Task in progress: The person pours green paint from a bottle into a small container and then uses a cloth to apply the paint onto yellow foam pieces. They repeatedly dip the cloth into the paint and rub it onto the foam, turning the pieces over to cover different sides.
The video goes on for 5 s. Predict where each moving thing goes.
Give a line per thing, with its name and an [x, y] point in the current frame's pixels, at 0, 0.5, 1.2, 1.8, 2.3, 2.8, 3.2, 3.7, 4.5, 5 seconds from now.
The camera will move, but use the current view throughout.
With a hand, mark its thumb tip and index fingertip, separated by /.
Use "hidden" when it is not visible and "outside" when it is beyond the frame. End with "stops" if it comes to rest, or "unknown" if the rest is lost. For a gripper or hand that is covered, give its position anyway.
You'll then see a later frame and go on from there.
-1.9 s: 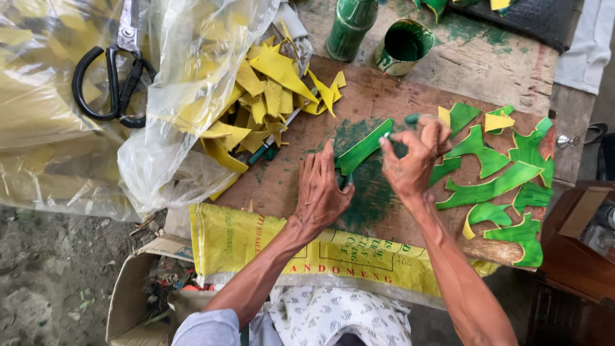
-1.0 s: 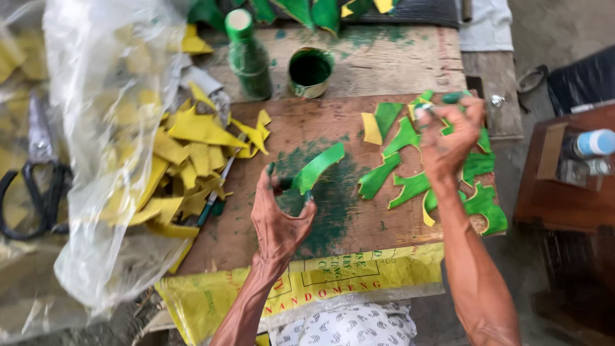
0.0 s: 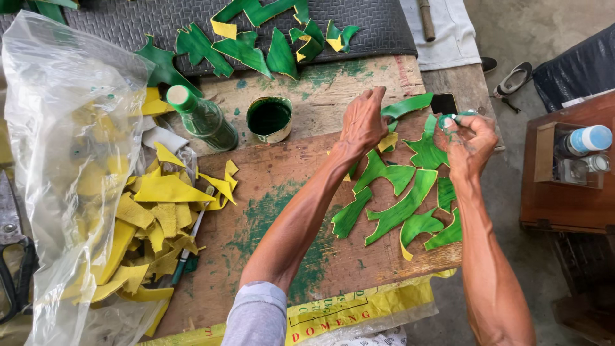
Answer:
small paint-soaked cloth: [447, 122] [411, 131] [289, 196] [284, 188] [245, 174] [255, 181] [252, 184] [268, 202] [266, 238] [264, 240]
long green foam strip: [407, 106] [390, 102] stops
triangular foam piece: [170, 189] [170, 189] [190, 183] [242, 199] [239, 190] [246, 207] [251, 218] [261, 208] [268, 209] [268, 207]
left hand: [383, 119]/[381, 94] [333, 172]/[326, 163] [152, 192]/[162, 176] [250, 241]/[247, 205] [284, 239]/[246, 208] [293, 256]/[251, 220] [272, 282]/[258, 264] [259, 252]/[253, 239] [249, 261]/[234, 243] [246, 262]/[218, 237]
right hand: [447, 122]/[454, 122] [408, 133]/[417, 134] [288, 203]/[292, 195] [284, 190]/[286, 183] [251, 179]/[249, 171] [256, 179]/[256, 172] [253, 184]/[253, 177] [267, 201]/[269, 193] [266, 244]/[267, 234] [261, 242]/[262, 236]

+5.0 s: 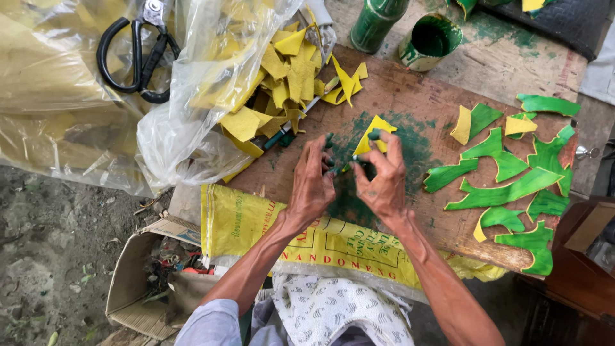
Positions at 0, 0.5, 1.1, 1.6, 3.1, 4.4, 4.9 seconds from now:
small paint-soaked cloth: [360, 163] [358, 161] [372, 153] [400, 141] [365, 160] [378, 143] [394, 118]
left hand: [329, 174]/[329, 135] [343, 175]/[340, 138] [347, 173]/[342, 144] [349, 173]/[343, 145] [344, 179]/[339, 157] [347, 181]/[350, 160] [349, 183]/[356, 159]
right hand: [355, 164]/[362, 159] [356, 161]/[364, 157] [370, 154]/[381, 152] [393, 143]/[403, 143] [359, 161]/[369, 160] [367, 140]/[378, 141] [382, 124]/[394, 121]

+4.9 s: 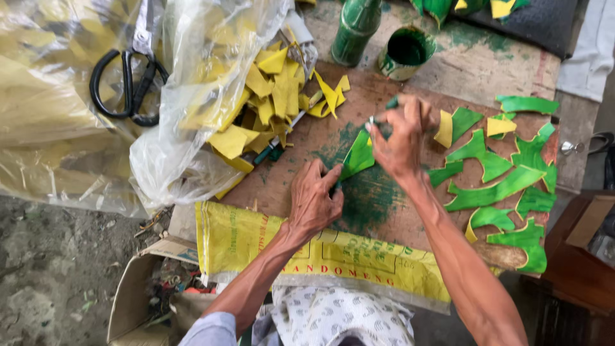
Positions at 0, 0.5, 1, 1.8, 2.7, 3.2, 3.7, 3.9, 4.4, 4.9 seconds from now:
small paint-soaked cloth: [376, 125] [404, 127] [388, 137] [385, 157] [341, 181] [347, 177] [361, 168] [395, 153] [384, 145] [348, 186]
left hand: [337, 190]/[342, 166] [337, 189]/[341, 166] [334, 187]/[336, 164] [332, 187]/[329, 164] [321, 189]/[316, 149] [333, 188]/[326, 155] [333, 188]/[328, 162] [333, 189]/[327, 163] [336, 191]/[332, 166] [336, 193]/[331, 174]
right hand: [365, 131]/[376, 127] [397, 128]/[410, 131] [382, 138]/[393, 137] [373, 154]/[383, 156] [340, 186]/[348, 179] [343, 182]/[350, 178] [355, 167]/[368, 165] [383, 150]/[397, 151] [371, 149]/[382, 151] [346, 172]/[358, 170]

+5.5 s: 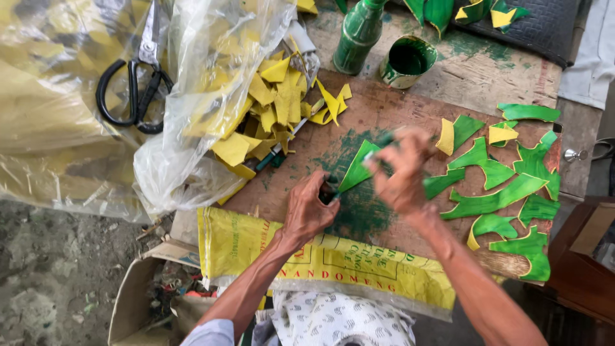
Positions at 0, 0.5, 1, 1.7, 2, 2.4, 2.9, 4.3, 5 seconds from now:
small paint-soaked cloth: [373, 158] [386, 148] [489, 164] [514, 171] [511, 172] [499, 165] [474, 161] [411, 179] [454, 134]
triangular foam piece: [359, 164] [360, 163] [362, 160] [484, 106] [480, 103] stops
curved foam piece with pointed tip: hidden hidden hidden hidden hidden hidden hidden [356, 147] [416, 137]
left hand: [337, 195]/[329, 178] [333, 196]/[329, 178] [344, 185]/[338, 153] [460, 118]/[465, 91] [501, 36]/[503, 30] [380, 121]/[393, 119] [284, 95]/[279, 70] [355, 145]/[352, 128] [398, 195]/[404, 173]
right hand: [361, 157]/[374, 157] [379, 147]/[391, 154] [481, 165]/[492, 170] [510, 170]/[520, 175] [506, 173]/[516, 176] [494, 171]/[505, 171] [471, 166]/[481, 165] [416, 183]/[412, 170] [471, 137]/[463, 131]

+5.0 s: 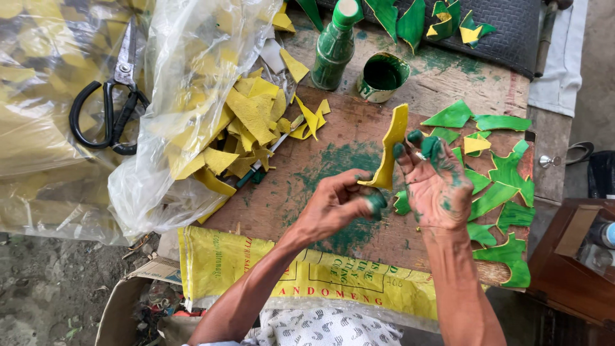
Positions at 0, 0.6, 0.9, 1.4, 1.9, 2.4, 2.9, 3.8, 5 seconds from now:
small paint-soaked cloth: [426, 145] [416, 168] [375, 166] [374, 164] [380, 162] [376, 162] [401, 161] [390, 163] [369, 170]
curved foam piece with pointed tip: [390, 149] [354, 180] [355, 176] [351, 174] [354, 172] [353, 173] [335, 198] [338, 167] [336, 177]
left hand: [375, 205]/[381, 184] [332, 167]/[348, 161] [337, 183]/[347, 160] [329, 182]/[341, 160] [366, 198]/[344, 155] [366, 209]/[347, 167] [331, 177]/[349, 175] [355, 222]/[355, 177] [341, 189]/[315, 146]
right hand: [441, 149]/[434, 143] [419, 174]/[418, 164] [374, 163]/[374, 157] [378, 166]/[375, 159] [387, 172]/[382, 158] [383, 169]/[380, 159] [406, 167]/[405, 157] [408, 168]/[393, 158] [375, 171]/[373, 164]

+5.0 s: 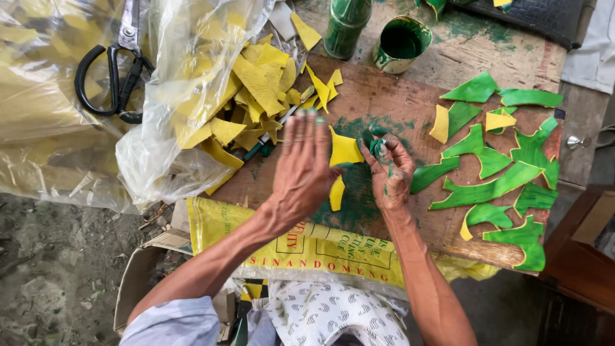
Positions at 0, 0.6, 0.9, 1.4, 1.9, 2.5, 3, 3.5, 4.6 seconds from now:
small paint-soaked cloth: [377, 147] [382, 149] [379, 152] [377, 152] [330, 169] [324, 173] [331, 170] [337, 162] [343, 149]
curved foam piece with pointed tip: [342, 154] [346, 148] [344, 152] [342, 150] [350, 142] [351, 139] [351, 139] [344, 142] [345, 141]
left hand: [347, 167]/[321, 119] [363, 209]/[352, 154] [357, 220]/[342, 166] [324, 199]/[335, 184] [305, 180]/[301, 140] [288, 166]/[291, 136] [316, 185]/[304, 147] [315, 183]/[305, 139] [326, 180]/[313, 140]
right hand: [383, 149]/[381, 141] [386, 149]/[384, 140] [386, 152]/[383, 142] [376, 152]/[373, 147] [330, 171]/[336, 161] [326, 175]/[332, 166] [331, 166]/[338, 159] [333, 165]/[340, 158] [338, 150]/[347, 146]

